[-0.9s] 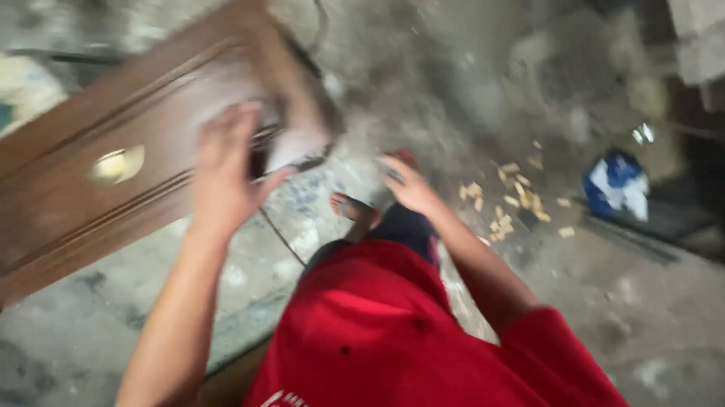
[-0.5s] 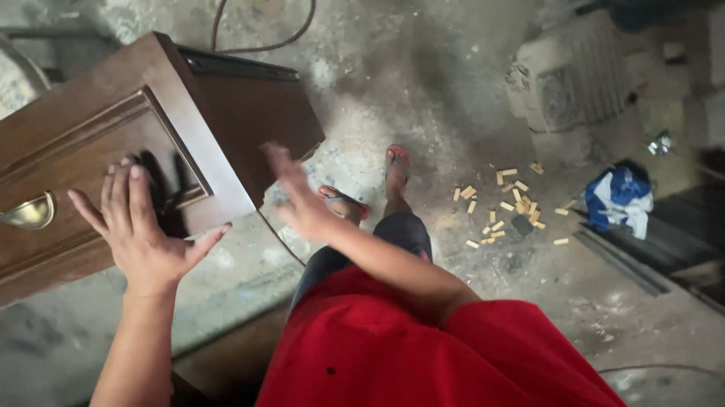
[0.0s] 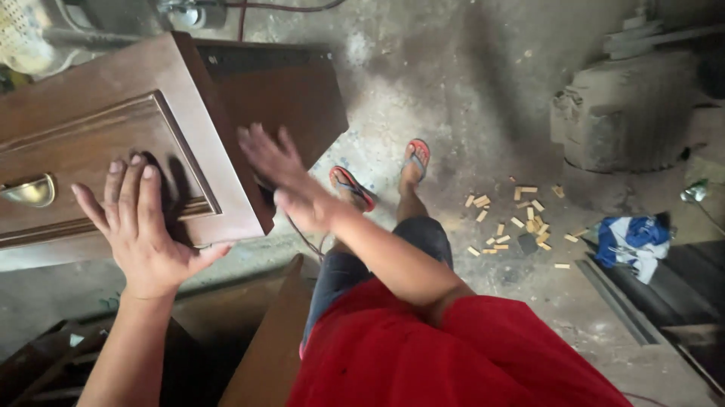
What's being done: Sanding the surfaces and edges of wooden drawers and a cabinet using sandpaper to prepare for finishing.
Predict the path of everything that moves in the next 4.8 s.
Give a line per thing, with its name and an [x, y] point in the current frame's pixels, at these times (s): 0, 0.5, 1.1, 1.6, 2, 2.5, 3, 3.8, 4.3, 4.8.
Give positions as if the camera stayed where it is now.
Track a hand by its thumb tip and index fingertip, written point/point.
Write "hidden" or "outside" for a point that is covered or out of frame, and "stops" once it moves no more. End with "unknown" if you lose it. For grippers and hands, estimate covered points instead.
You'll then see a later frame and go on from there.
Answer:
sandpaper sheet: hidden [333, 94] [247, 116] [237, 106] [327, 81] [253, 166] [320, 123] [278, 169] [315, 84] hidden
left hand: [235, 249]/[155, 175] [239, 241]/[148, 177] [238, 245]/[152, 168] [238, 246]/[160, 173] [226, 241]/[142, 184] [235, 235]/[148, 170] [222, 201]/[142, 159] [241, 235]/[160, 161] [240, 234]/[161, 162] [234, 225]/[164, 146]
right hand: [278, 196]/[247, 144] [328, 83]/[328, 68] [260, 149]/[234, 105] [254, 141]/[227, 89] [326, 86]/[324, 63] [267, 225]/[244, 157] [328, 145]/[325, 116] [302, 268]/[270, 175] [323, 107]/[310, 70] [330, 107]/[335, 91]

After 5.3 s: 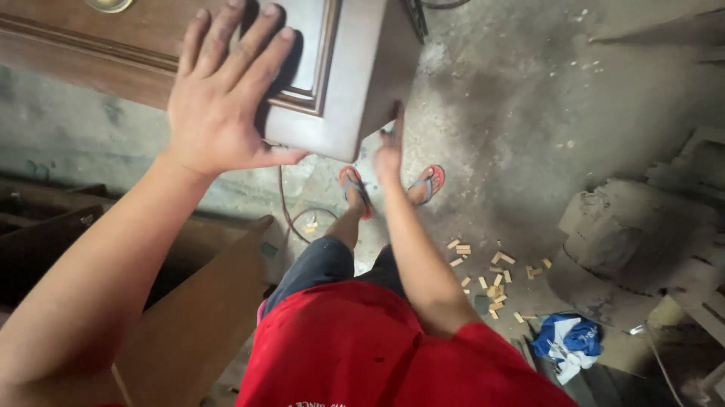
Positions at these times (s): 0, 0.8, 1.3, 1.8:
sandpaper sheet: hidden [400, 155] [429, 229] [348, 196]
left hand: [311, 157]/[289, 33] [304, 158]/[278, 48] [174, 128]/[123, 39] unknown
right hand: [381, 134]/[396, 111] [399, 164]/[400, 130] [410, 250]/[440, 242] [356, 200]/[359, 195]

